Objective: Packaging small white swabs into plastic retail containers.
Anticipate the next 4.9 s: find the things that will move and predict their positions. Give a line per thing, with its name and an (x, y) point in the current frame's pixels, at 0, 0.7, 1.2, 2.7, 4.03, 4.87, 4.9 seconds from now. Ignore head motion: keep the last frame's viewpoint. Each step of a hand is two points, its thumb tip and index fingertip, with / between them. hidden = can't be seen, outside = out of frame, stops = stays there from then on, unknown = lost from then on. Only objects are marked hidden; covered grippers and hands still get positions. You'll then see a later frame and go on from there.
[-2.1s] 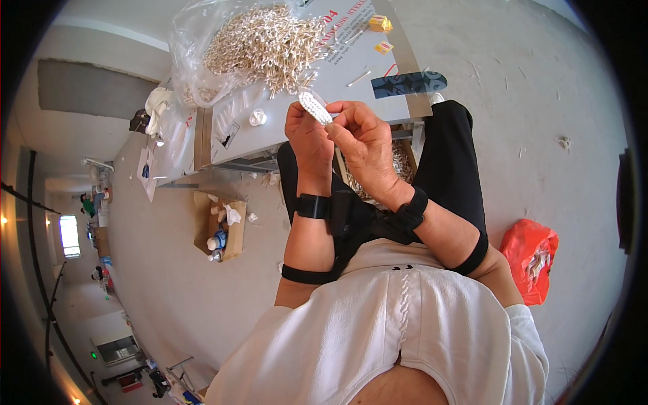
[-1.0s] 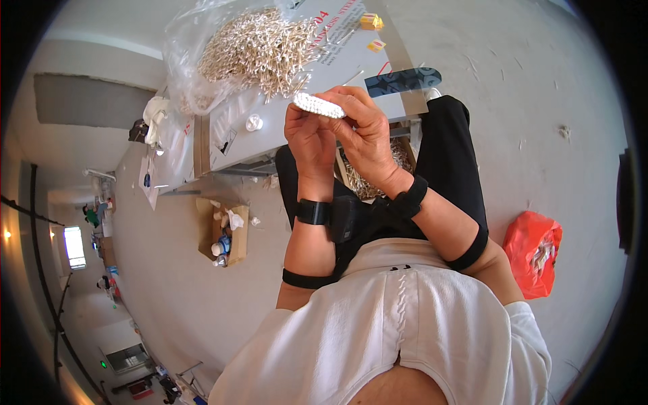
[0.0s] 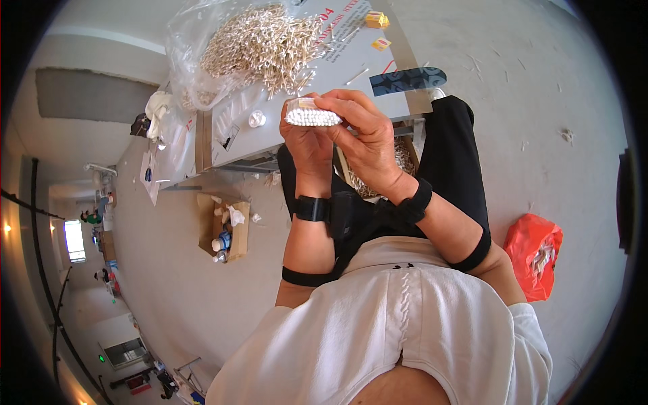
clear plastic packet of cotton swabs: (311, 113) (323, 109) (333, 113) (301, 116) (306, 112) (318, 109) (318, 108)
left hand: (311, 108)/(309, 102) (316, 103)/(316, 101) (322, 105)/(325, 108) (310, 107)/(309, 104) (305, 111)/(297, 106) (311, 106)/(305, 101) (312, 105)/(306, 100)
right hand: (328, 126)/(318, 101) (321, 123)/(322, 94) (318, 122)/(319, 103) (317, 134)/(314, 103) (330, 117)/(326, 104) stops

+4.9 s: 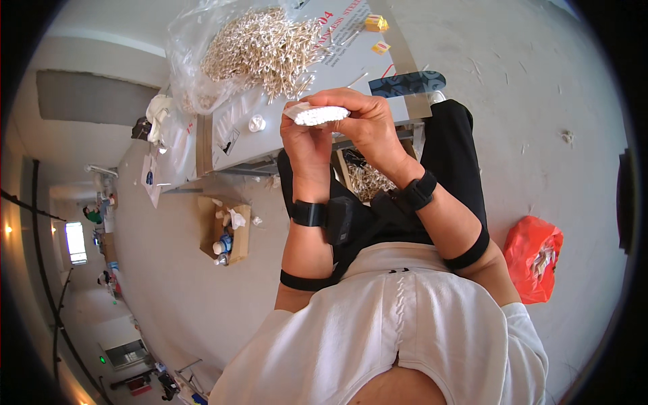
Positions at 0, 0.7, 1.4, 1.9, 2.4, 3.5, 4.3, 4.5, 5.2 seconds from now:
clear plastic packet of cotton swabs: (318, 114) (297, 96) (300, 112) (317, 120) (303, 134) (309, 137) (324, 135) (327, 134) (303, 128)
left hand: (311, 110)/(306, 106) (304, 109)/(296, 89) (283, 112)/(291, 108) (302, 114)/(308, 106) (297, 117)/(306, 112) (296, 117)/(306, 112) (312, 117)/(320, 113) (316, 114)/(323, 113) (294, 116)/(299, 111)
right hand: (327, 125)/(315, 102) (323, 111)/(324, 95) (296, 122)/(291, 72) (312, 131)/(303, 115) (319, 130)/(301, 120) (318, 142)/(305, 126) (315, 154)/(305, 133) (315, 153)/(306, 135) (334, 165)/(308, 151)

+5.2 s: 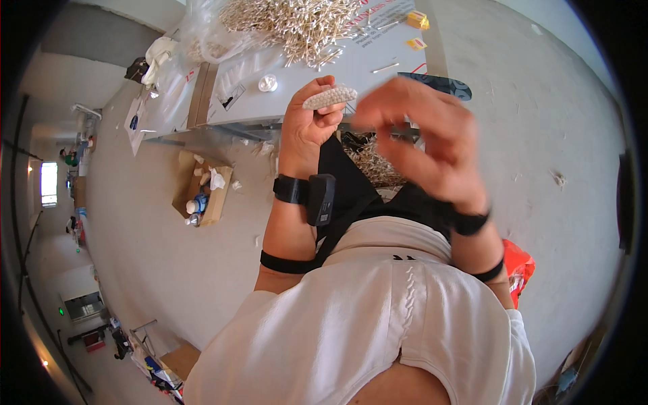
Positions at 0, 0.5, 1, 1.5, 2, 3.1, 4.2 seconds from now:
clear plastic packet of cotton swabs: (330, 98) (329, 97) (329, 101) (338, 102) (340, 101) (353, 109) (364, 115)
left hand: (324, 83)/(330, 79) (321, 77)/(331, 75) (320, 80)/(329, 78) (325, 83)/(331, 80) (325, 84)/(333, 81) (343, 90)/(347, 86) (351, 86)/(359, 87)
right hand: (389, 148)/(372, 125) (388, 338)/(374, 327) (397, 130)/(406, 132) (369, 102)/(374, 107) (373, 109)/(370, 94) (364, 124)/(361, 97) (359, 121)/(351, 108)

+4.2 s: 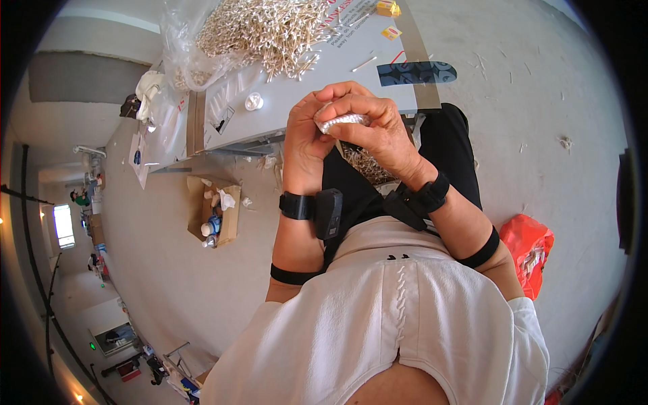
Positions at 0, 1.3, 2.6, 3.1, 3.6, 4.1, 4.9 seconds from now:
clear plastic packet of cotton swabs: (341, 122) (332, 119) (329, 119) (333, 116) (336, 110) (342, 91) (344, 96)
left hand: (326, 94)/(335, 93) (327, 119)/(333, 95) (315, 102)/(324, 93) (320, 95)/(329, 93) (324, 96)/(334, 94) (317, 91)/(317, 83) (331, 94)/(321, 78)
right hand: (334, 130)/(323, 119) (356, 126)/(336, 104) (365, 120)/(333, 104) (345, 128)/(331, 99) (344, 121)/(334, 100) (344, 109)/(347, 67) (327, 104)/(320, 80)

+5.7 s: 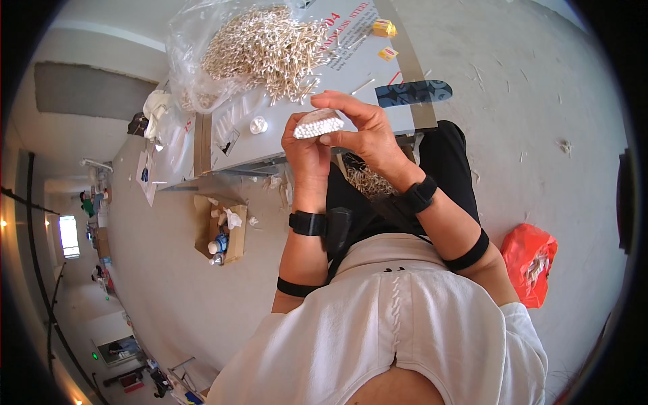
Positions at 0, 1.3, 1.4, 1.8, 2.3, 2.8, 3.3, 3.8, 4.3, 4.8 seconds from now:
right hand: (323, 139)/(318, 107) (337, 120)/(322, 115) (336, 122)/(322, 115) (332, 132)/(323, 114) (327, 131)/(321, 114) (338, 122)/(326, 115) (338, 124)/(326, 117) (336, 131)/(325, 113) (331, 132)/(327, 113) (328, 126)/(324, 117)

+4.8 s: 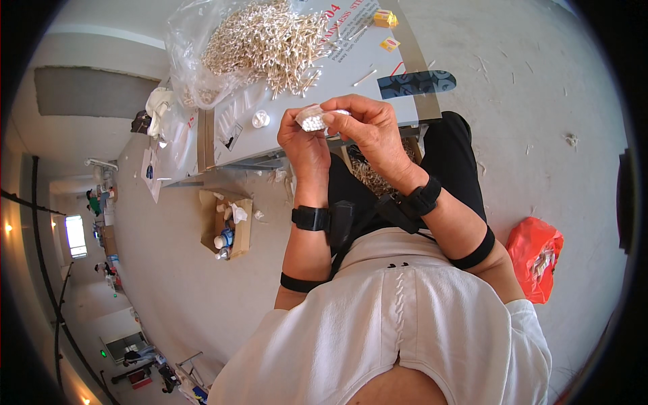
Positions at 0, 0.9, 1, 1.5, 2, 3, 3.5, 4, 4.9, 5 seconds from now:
right hand: (327, 119)/(324, 109) (313, 134)/(322, 106) (312, 137)/(323, 107) (307, 148)/(319, 111) (315, 139)/(314, 110) (323, 142)/(314, 109) (325, 138)/(317, 106) (324, 136)/(317, 107) (328, 130)/(322, 108) (328, 129)/(322, 109)

